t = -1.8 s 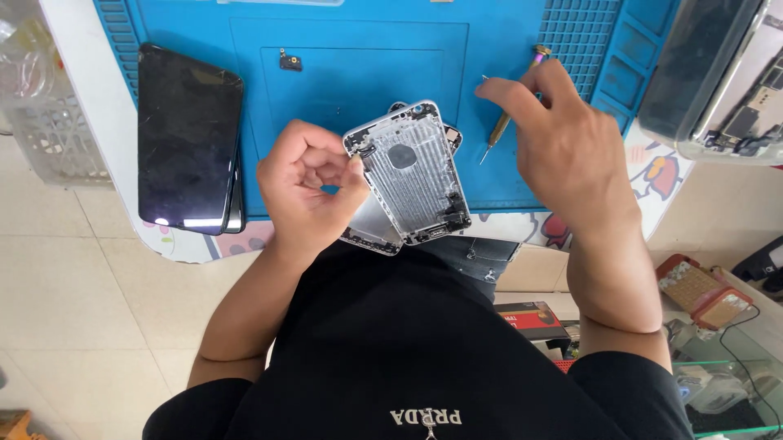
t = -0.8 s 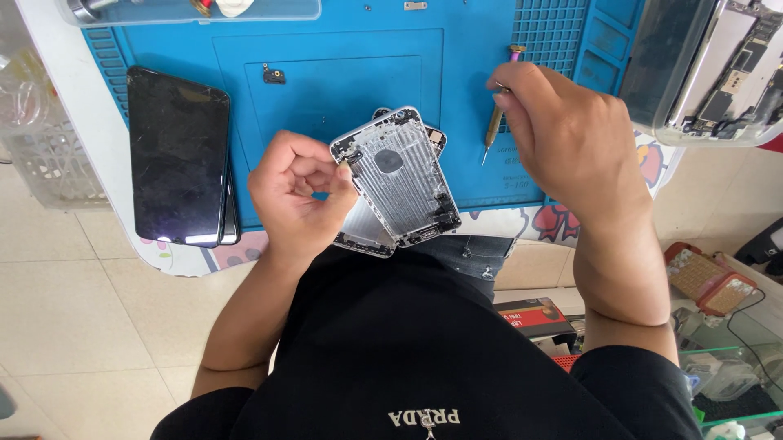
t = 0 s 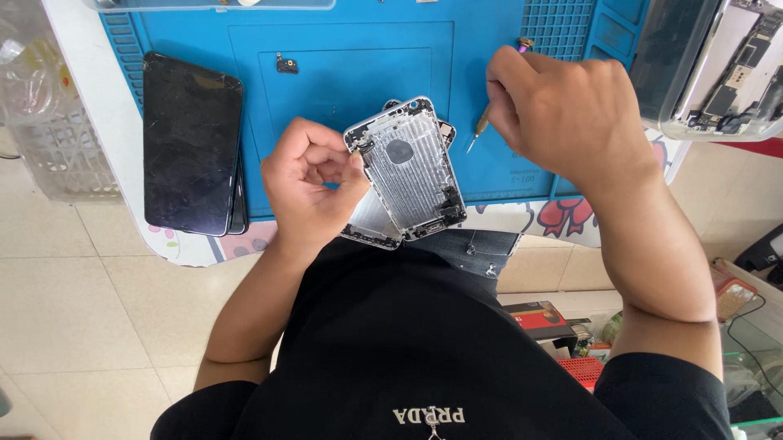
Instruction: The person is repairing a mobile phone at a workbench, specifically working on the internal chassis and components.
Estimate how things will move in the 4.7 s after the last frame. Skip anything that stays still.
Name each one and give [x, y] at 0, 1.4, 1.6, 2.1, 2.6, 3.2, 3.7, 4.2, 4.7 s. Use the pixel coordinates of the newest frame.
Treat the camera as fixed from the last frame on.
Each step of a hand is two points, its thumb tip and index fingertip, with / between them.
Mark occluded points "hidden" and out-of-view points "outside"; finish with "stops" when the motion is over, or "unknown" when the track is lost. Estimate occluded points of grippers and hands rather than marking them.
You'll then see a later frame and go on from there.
brass screwdriver with black band: hidden hidden hidden hidden hidden hidden hidden [503, 160] [598, 130]
brass screwdriver with purple band: [491, 106] [490, 89] stops
right hand: [491, 80]/[515, 84] [514, 81]/[530, 38] [531, 59]/[542, 51] [504, 67]/[510, 71] [511, 49]/[514, 46] [499, 55]/[510, 54] [585, 106]/[607, 101] [475, 155]/[485, 133] [613, 147]/[623, 114]

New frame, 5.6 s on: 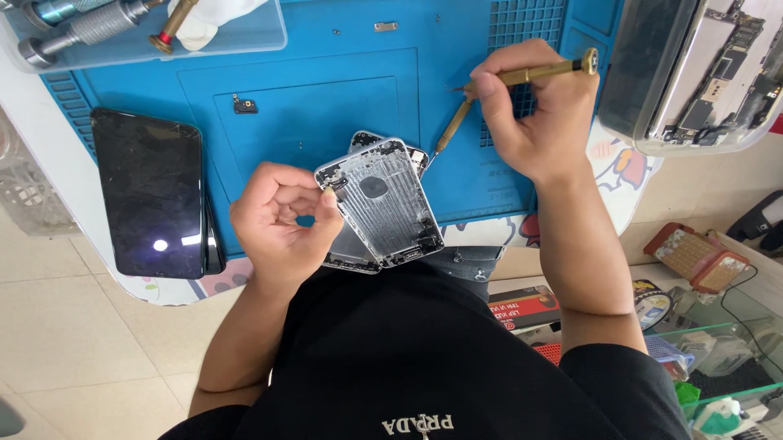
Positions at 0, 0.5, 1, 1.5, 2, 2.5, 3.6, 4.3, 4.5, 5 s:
brass screwdriver with black band: [529, 75] [526, 74] [526, 75] [509, 95] [506, 102] [505, 103] [442, 191] [424, 179] [424, 176] [422, 171]
left hand: [335, 192]/[312, 187] [336, 190]/[315, 186] [336, 190]/[315, 185] [336, 189]/[315, 185] [338, 188]/[317, 184] [337, 189]/[316, 186] [340, 188]/[322, 179] [346, 182]/[330, 171] stops
right hand: [485, 71]/[487, 80] [488, 70]/[489, 76] [488, 71]/[489, 79] [472, 84]/[475, 81] [469, 86]/[475, 84] [469, 87]/[474, 89] [423, 190]/[432, 174] [406, 178]/[408, 169] [404, 174]/[408, 164] [406, 170]/[407, 158]

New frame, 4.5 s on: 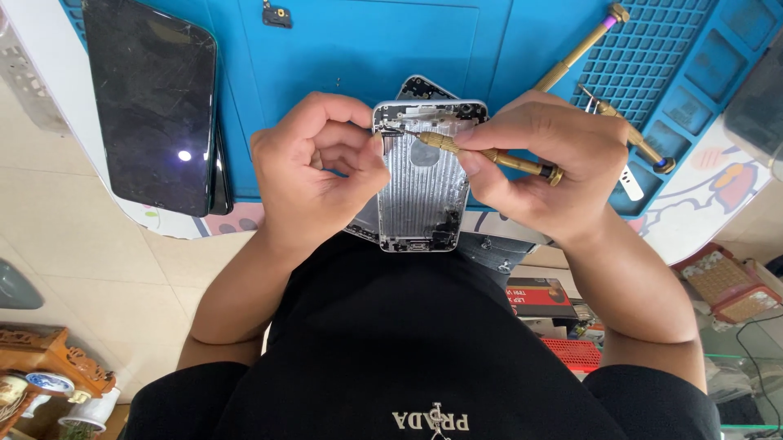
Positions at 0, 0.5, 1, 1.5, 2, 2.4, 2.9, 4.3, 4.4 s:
silver phone back housing: [425, 177] [425, 175] [425, 175] [425, 176] [423, 178] [423, 179] [422, 179] [441, 140] [433, 135]
brass screwdriver with black band: [487, 154] [486, 145] [485, 147] [485, 145] [484, 140] [462, 139] [475, 134] [451, 210] [454, 204]
left hand: [384, 138]/[368, 123] [385, 137]/[370, 121] [385, 138]/[369, 123] [386, 138]/[370, 125] [384, 138]/[366, 128] [381, 138]/[366, 127] [383, 138]/[366, 127] [379, 145]/[343, 132] [371, 141]/[336, 127]
right hand: [461, 146]/[471, 134] [464, 140]/[470, 125] [461, 140]/[469, 125] [460, 138]/[469, 125] [465, 140]/[482, 122] [457, 163]/[481, 134] [460, 138]/[482, 126] [447, 206]/[458, 179] [439, 200]/[454, 175]

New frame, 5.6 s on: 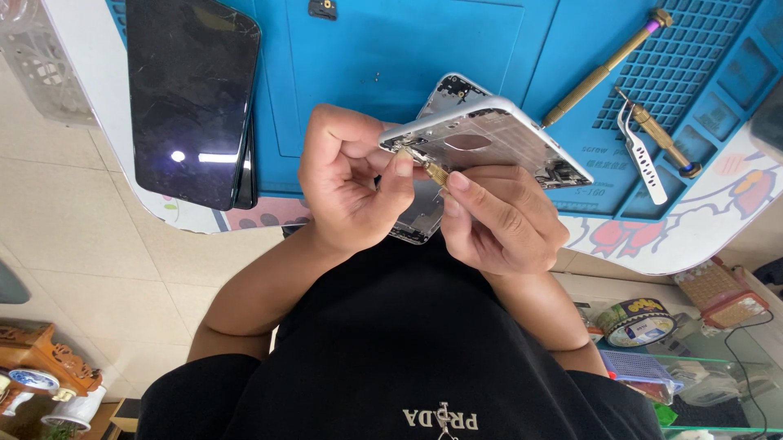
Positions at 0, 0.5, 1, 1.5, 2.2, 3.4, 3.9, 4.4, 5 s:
silver phone back housing: [483, 141] [483, 138] [482, 137] [484, 130] [475, 134] [461, 177] [464, 169] [465, 172] [461, 175]
brass screwdriver with black band: [443, 178] [440, 178] [444, 177] [473, 191] [478, 189] [445, 145] [476, 147] [476, 134] [484, 133]
left hand: [411, 159]/[374, 138] [411, 158]/[376, 138] [409, 157]/[375, 138] [408, 151]/[376, 134] [409, 149]/[375, 136] [404, 140]/[384, 126] stops
right hand: [455, 183]/[458, 170] [454, 181]/[455, 171] [454, 182]/[460, 168] [463, 183]/[473, 161] [467, 179]/[473, 161] [475, 158]/[460, 148] [483, 151]/[500, 145] [478, 163]/[492, 126] [480, 152]/[504, 111]

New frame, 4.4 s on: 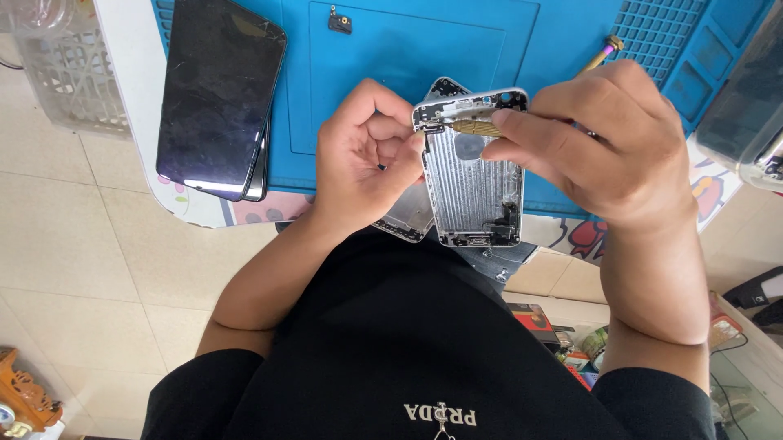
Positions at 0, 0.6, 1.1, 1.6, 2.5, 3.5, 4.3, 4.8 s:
right hand: [489, 155]/[504, 119] [490, 146]/[514, 107] [490, 146]/[526, 111] [488, 140]/[523, 118] [486, 134]/[520, 116] [488, 132]/[520, 122] [483, 135]/[513, 118] [481, 129]/[503, 109]

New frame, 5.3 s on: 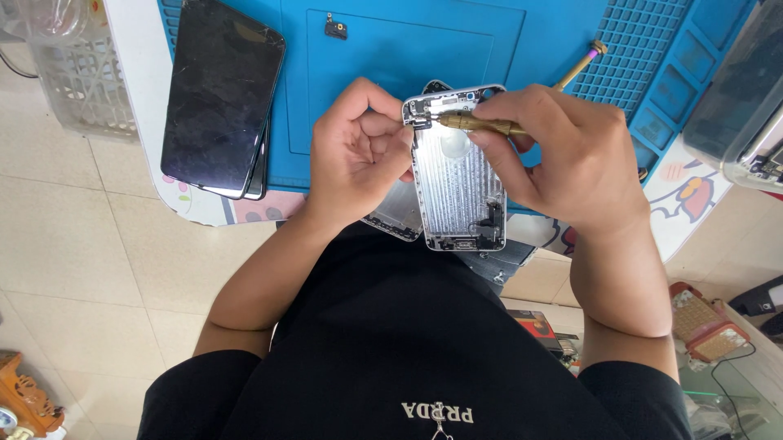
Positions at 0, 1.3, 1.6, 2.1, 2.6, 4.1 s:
silver phone back housing: [459, 169] [461, 176] [460, 212] [458, 231] [441, 222] [442, 201]
brass screwdriver with black band: [485, 125] [546, 118] [626, 67] [642, 93] [676, 148] [674, 113]
left hand: [409, 131]/[399, 121] [417, 138]/[409, 127] [428, 147]/[439, 133] [473, 142]/[492, 120] [484, 141]/[502, 130] [473, 130]/[506, 117]
right hand: [473, 130]/[492, 108] [536, 114]/[551, 104] [597, 96]/[576, 122] [595, 196]/[564, 136] [536, 265]/[584, 161] [531, 245]/[579, 142]

